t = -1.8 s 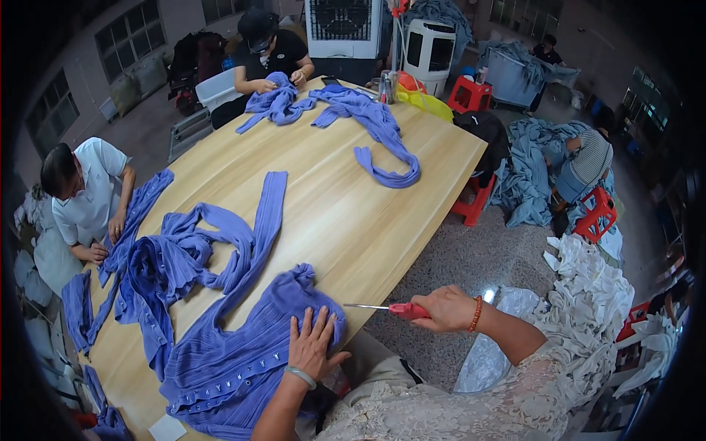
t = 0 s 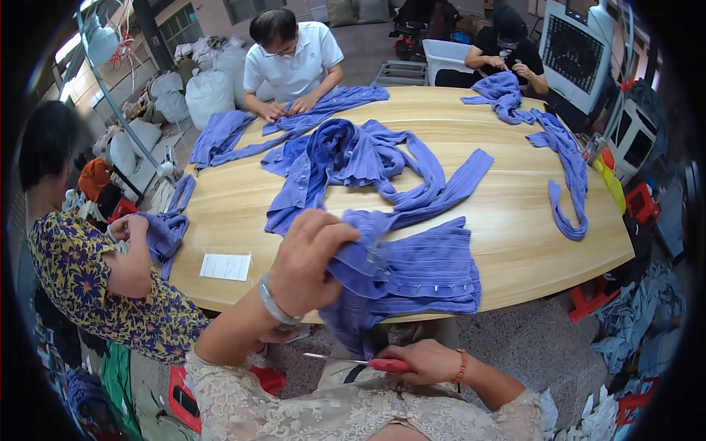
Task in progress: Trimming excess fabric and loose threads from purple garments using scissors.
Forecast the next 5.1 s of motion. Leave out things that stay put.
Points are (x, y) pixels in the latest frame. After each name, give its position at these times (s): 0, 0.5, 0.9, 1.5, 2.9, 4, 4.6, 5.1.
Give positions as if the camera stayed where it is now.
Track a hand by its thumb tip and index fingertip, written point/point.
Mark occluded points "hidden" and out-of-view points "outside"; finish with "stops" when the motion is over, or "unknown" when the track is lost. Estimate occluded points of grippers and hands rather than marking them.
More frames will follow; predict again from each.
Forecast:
red air blow gun with metal nozzle: (386, 365) (487, 212) (447, 180) (504, 272) (479, 323) hidden hidden hidden
purple ribbed cardigan: (392, 265) (417, 158) (373, 146) (357, 173) stops
purple ribbed cardigan: (163, 232) (163, 232) (163, 232) (163, 232) (163, 232) (163, 232) (163, 232) (294, 247)
left hand: (334, 263)/(354, 234) (308, 104)/(312, 75) (266, 141)/(266, 129) (328, 256)/(327, 221) (365, 323)/(378, 286) (366, 330)/(393, 293) (376, 325)/(387, 292) (336, 276)/(324, 255)
right hand: (394, 378)/(381, 357) (483, 225)/(491, 205) (452, 190)/(449, 174) (494, 276)/(507, 277) (474, 320)/(474, 328) (450, 317)/(447, 319) (537, 323)/(534, 323) (488, 324)/(490, 322)

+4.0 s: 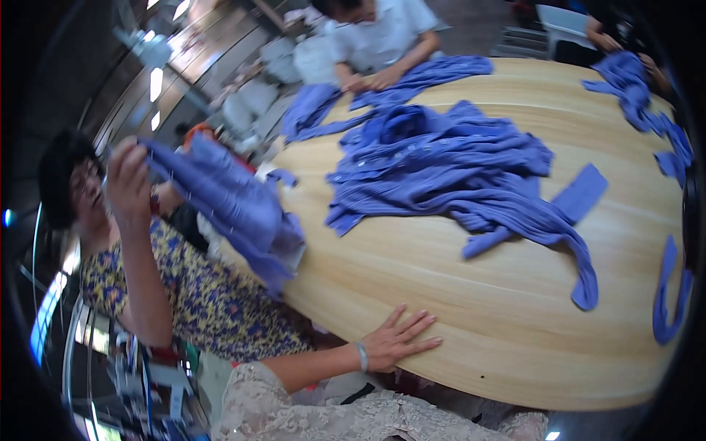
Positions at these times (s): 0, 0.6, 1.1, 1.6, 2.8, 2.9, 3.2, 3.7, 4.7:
red air blow gun with metal nozzle: hidden hidden hidden hidden outside outside outside (465, 319) (582, 297)
purple ribbed cardigan: (237, 209) (237, 209) (372, 242) (382, 259) (388, 257) (388, 257) (388, 257) (398, 254) (458, 289)
left hand: (400, 361)/(440, 337) (409, 362)/(429, 339) (387, 298)/(380, 273) (429, 324)/(443, 296) outside outside outside (322, 244)/(323, 224) (316, 216)/(325, 214)
right hand: (518, 356)/(516, 356) (589, 404)/(588, 401) (548, 382)/(553, 378) (518, 369)/(523, 362) outside outside outside (445, 350)/(468, 323) (576, 335)/(589, 307)

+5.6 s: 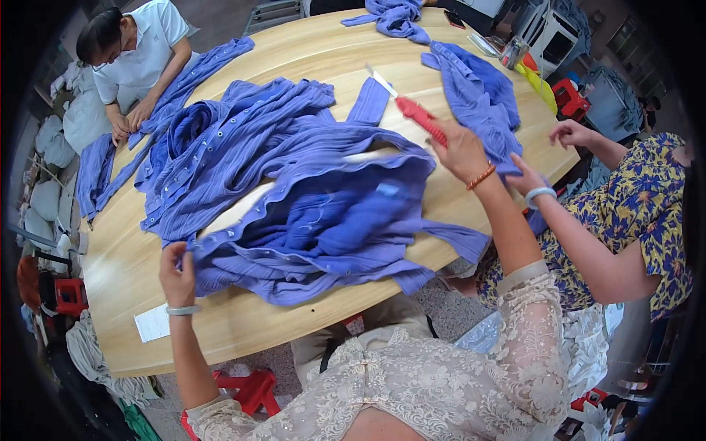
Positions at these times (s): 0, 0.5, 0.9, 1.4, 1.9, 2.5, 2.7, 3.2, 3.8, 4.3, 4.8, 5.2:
red air blow gun with metal nozzle: (419, 117) (379, 141) (352, 149) (341, 159) (370, 136) (381, 179) (321, 188) (331, 181) (298, 213) (290, 228) (286, 230) (240, 223)
purple ribbed cardigan: (320, 232) (323, 230) (316, 233) (321, 236) (309, 233) (298, 240) (292, 249) (292, 249) (292, 249) (292, 249) (302, 255) (281, 222)
left hand: (188, 253)/(183, 247) (220, 251)/(212, 237) (234, 253)/(227, 238) (244, 239)/(236, 231) (193, 242)/(195, 230) (234, 303)/(210, 284) (173, 397)/(140, 409) unknown
right hand: (429, 138)/(431, 123) (394, 161)/(392, 146) (375, 161)/(376, 158) (363, 178)/(357, 160) (389, 161)/(396, 148) (392, 196)/(386, 184) (342, 201)/(331, 189) (345, 193)/(328, 184) (313, 230)/(315, 217) (309, 244)/(305, 227) (306, 245)/(306, 230) (262, 234)/(258, 218)

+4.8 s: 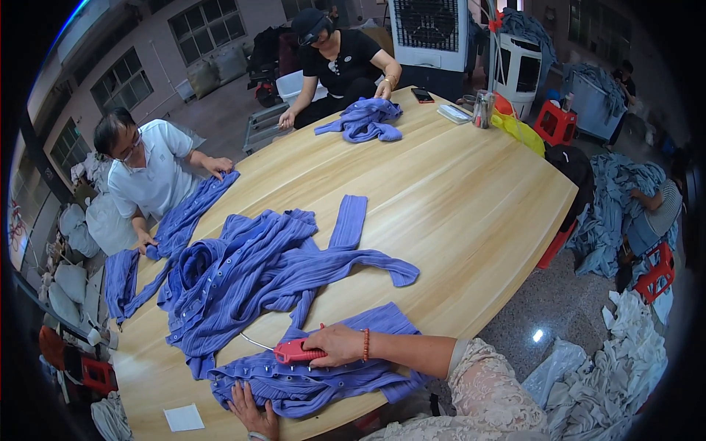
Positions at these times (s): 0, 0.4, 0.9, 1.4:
red air blow gun with metal nozzle: (295, 352) (255, 346) (237, 343) (239, 342)
purple ribbed cardigan: (309, 375) (289, 345) (226, 350) (226, 350)
left hand: (269, 403)/(243, 384) (263, 397)/(233, 381) (267, 415)/(239, 403) (363, 393)/(317, 390)
right hand: (312, 365)/(312, 351) (274, 355)/(269, 342) (271, 362)/(250, 342) (439, 192)/(436, 162)

